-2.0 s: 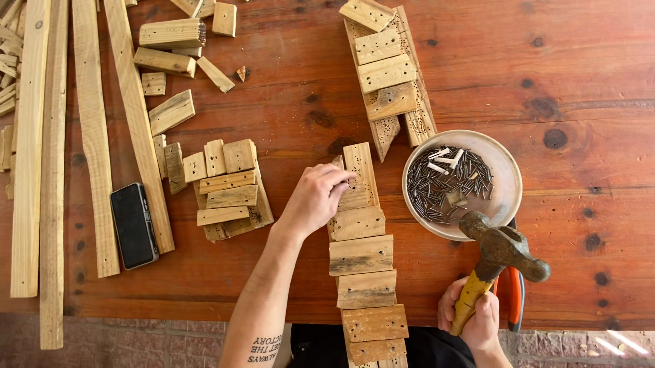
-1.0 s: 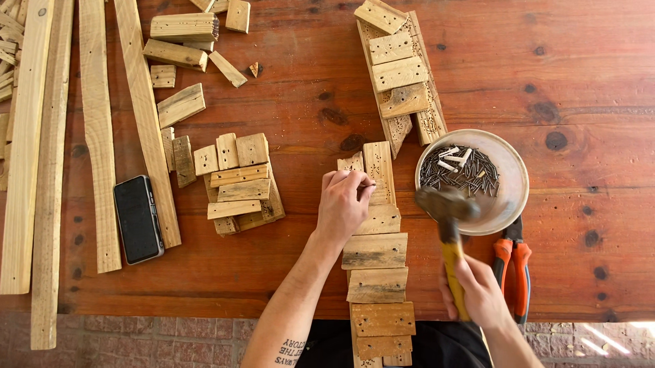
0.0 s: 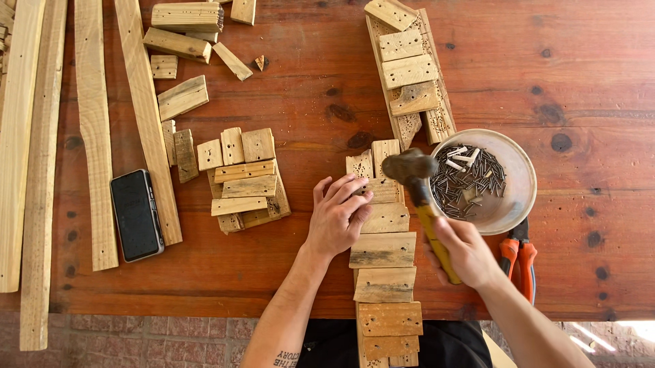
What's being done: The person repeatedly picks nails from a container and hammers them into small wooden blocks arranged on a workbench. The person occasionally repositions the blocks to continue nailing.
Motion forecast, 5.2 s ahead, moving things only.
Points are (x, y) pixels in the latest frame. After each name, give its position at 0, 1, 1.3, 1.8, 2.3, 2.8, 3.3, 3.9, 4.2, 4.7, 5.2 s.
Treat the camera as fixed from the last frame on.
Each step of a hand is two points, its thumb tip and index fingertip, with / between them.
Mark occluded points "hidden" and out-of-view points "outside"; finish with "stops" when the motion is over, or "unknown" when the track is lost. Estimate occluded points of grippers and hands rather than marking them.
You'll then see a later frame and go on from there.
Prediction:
ball-peen hammer with yellow handle: (422, 198) (418, 199) (435, 193) (442, 194) (415, 206) (432, 202) (448, 227) (513, 260) (515, 259) stops
left hand: (372, 206)/(372, 196) (373, 207)/(375, 198) (372, 206)/(374, 197) (372, 207)/(374, 199) (372, 205)/(375, 199) (372, 206)/(376, 197) (370, 206)/(374, 200) (392, 198)/(393, 182) (439, 177)/(433, 187) (434, 182)/(434, 178) (449, 188)/(444, 183)
right hand: (439, 219)/(426, 246) (437, 211)/(419, 242) (454, 208)/(432, 238) (458, 211)/(439, 238) (433, 220)/(424, 248) (451, 223)/(436, 250) (461, 248)/(444, 270) (515, 284)/(477, 286) (517, 282)/(478, 283) stops

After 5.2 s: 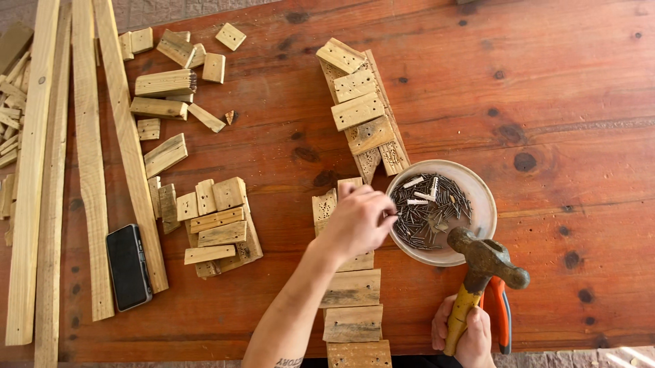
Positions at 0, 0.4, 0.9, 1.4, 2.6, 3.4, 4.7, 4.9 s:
ball-peen hammer with yellow handle: (475, 282) (475, 278) (443, 275) (384, 245) (351, 253) (416, 285) (450, 296) (450, 296)
long wooden panel of nailed blocks: (351, 290) (351, 290) (351, 290) (351, 290) (351, 290) (351, 290) (345, 272) (336, 261)
left hand: (398, 222)/(394, 217) (311, 218)/(308, 217) (318, 228)/(317, 225) (325, 227)/(322, 220) (331, 242)/(320, 223) (328, 240)/(328, 223) (359, 359)/(354, 321) (347, 341)/(346, 306)
right hand: (474, 310)/(444, 314) (473, 306)/(445, 311) (446, 305)/(424, 311) (391, 266)/(388, 288) (357, 272)/(362, 298) (425, 316)/(436, 331) outside/(351, 323) outside/(347, 301)

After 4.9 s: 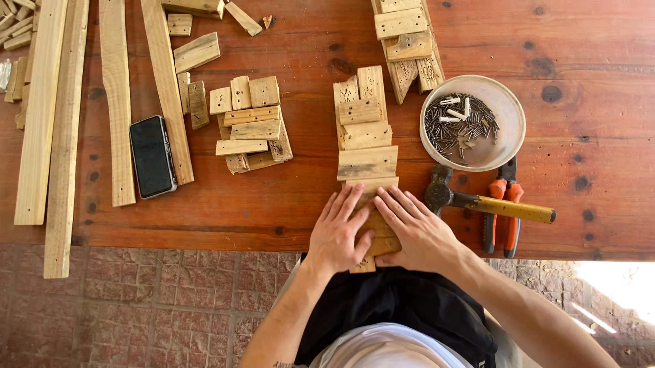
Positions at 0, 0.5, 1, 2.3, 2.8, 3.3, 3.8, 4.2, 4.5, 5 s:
long wooden panel of nailed blocks: (367, 166) (335, 110) (321, 52) (319, 22) stops
short wooden panel of blocks: (254, 124) (254, 124) (254, 124) (339, 182) (388, 178) stops
small square wooden block with holes: (220, 100) (220, 100) (220, 100) (305, 153) (356, 144) (354, 145) (358, 151) stops
left hand: (374, 234)/(376, 201) (353, 182)/(350, 153) (331, 113)/(328, 97) (328, 192)/(303, 171) (381, 185)/(354, 161) (355, 149)/(339, 132) (365, 151)/(350, 143) (349, 154)/(346, 148) stops
right hand: (376, 268)/(377, 199) (353, 193)/(345, 166) (339, 114)/(333, 96) (340, 196)/(359, 158) (452, 211)/(458, 184) (477, 212)/(478, 194) (477, 210)/(479, 193) (460, 154)/(462, 155) (443, 151)/(443, 153) (457, 142)/(453, 138)

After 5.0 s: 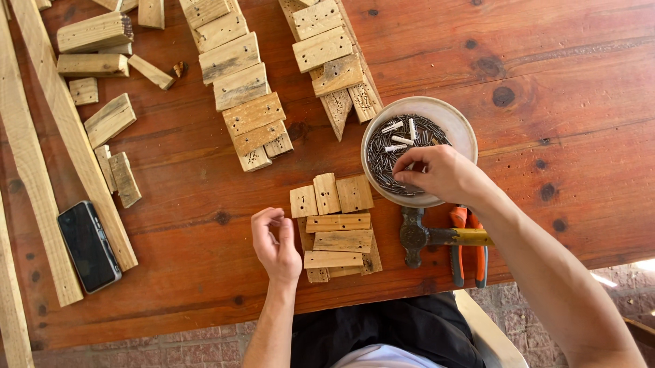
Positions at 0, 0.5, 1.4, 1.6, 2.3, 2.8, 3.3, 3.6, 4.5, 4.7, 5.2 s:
ball-peen hammer with yellow handle: (450, 237) (450, 237) (447, 235) (447, 234) (409, 227) (414, 225) (414, 224) (398, 229) (442, 255) (438, 253) (422, 264)
left hand: (284, 218)/(281, 211) (361, 262)/(351, 233) (353, 231)/(351, 217) (359, 225)/(358, 218) (353, 224)/(352, 224) (353, 260)/(343, 236) (350, 255)/(342, 232) (351, 257)/(343, 233) (352, 223)/(351, 223) (359, 220)/(356, 218) (387, 179)/(392, 181)
right hand: (400, 179)/(397, 173) (361, 220)/(359, 219) (460, 262)/(463, 226) (458, 251)/(465, 225) (425, 250)/(418, 248) (429, 249)/(423, 245) (427, 247)/(420, 239) (416, 253)/(412, 239) (454, 270)/(452, 256) (456, 268)/(458, 250) (445, 275)/(449, 254)

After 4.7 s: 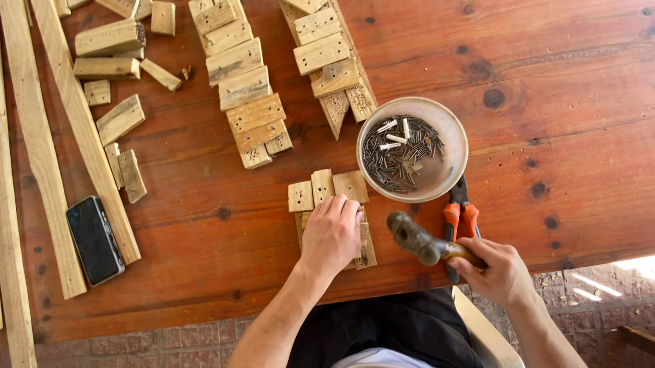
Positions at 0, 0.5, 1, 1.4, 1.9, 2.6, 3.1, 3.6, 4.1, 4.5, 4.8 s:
ball-peen hammer with yellow handle: (436, 248) (421, 257) (427, 256) (426, 252) (386, 245) (365, 228) (356, 225) (347, 228) (358, 226) (366, 229) (352, 224)
left hand: (358, 213)/(355, 211) (385, 175)/(390, 177) (405, 162)/(401, 159) (313, 191)/(308, 172) (304, 219)/(304, 218) (302, 220)/(298, 220) (302, 225)/(295, 219) (310, 252)/(305, 234) (308, 228)/(297, 215) (306, 223)/(305, 219) (305, 223)/(305, 220)
right hand: (453, 261)/(455, 245) (442, 267)/(447, 248) (447, 267)/(449, 247) (447, 263)/(446, 243) (400, 259)/(401, 241) (380, 244)/(375, 232) (370, 240)/(366, 233) (364, 246)/(365, 232) (375, 245)/(376, 233) (379, 246)/(383, 235) (367, 242)/(368, 228)

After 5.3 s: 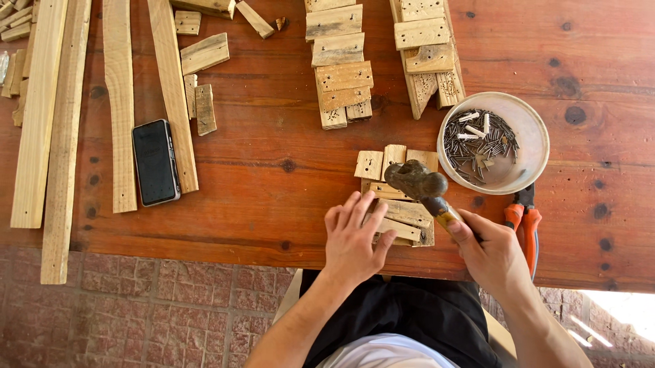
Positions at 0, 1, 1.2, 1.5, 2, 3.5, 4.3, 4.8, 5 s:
ball-peen hammer with yellow handle: (434, 202) (437, 211) (466, 211) (494, 226) (557, 240) (566, 230) (566, 226) (567, 220) (565, 219)
left hand: (397, 231)/(386, 207) (396, 231)/(387, 207) (414, 248)/(408, 221) (412, 250)/(406, 222) (431, 240)/(430, 221) (474, 154)/(469, 158) (480, 144)/(482, 152) (429, 198)/(433, 189) (417, 203)/(422, 202)
right hand: (451, 222)/(446, 209) (449, 230)/(444, 216) (478, 228)/(469, 216) (501, 241)/(490, 229) (566, 256)/(523, 241) (573, 250)/(525, 237) (575, 245)/(526, 236) (575, 242)/(525, 236) (574, 240)/(525, 236)

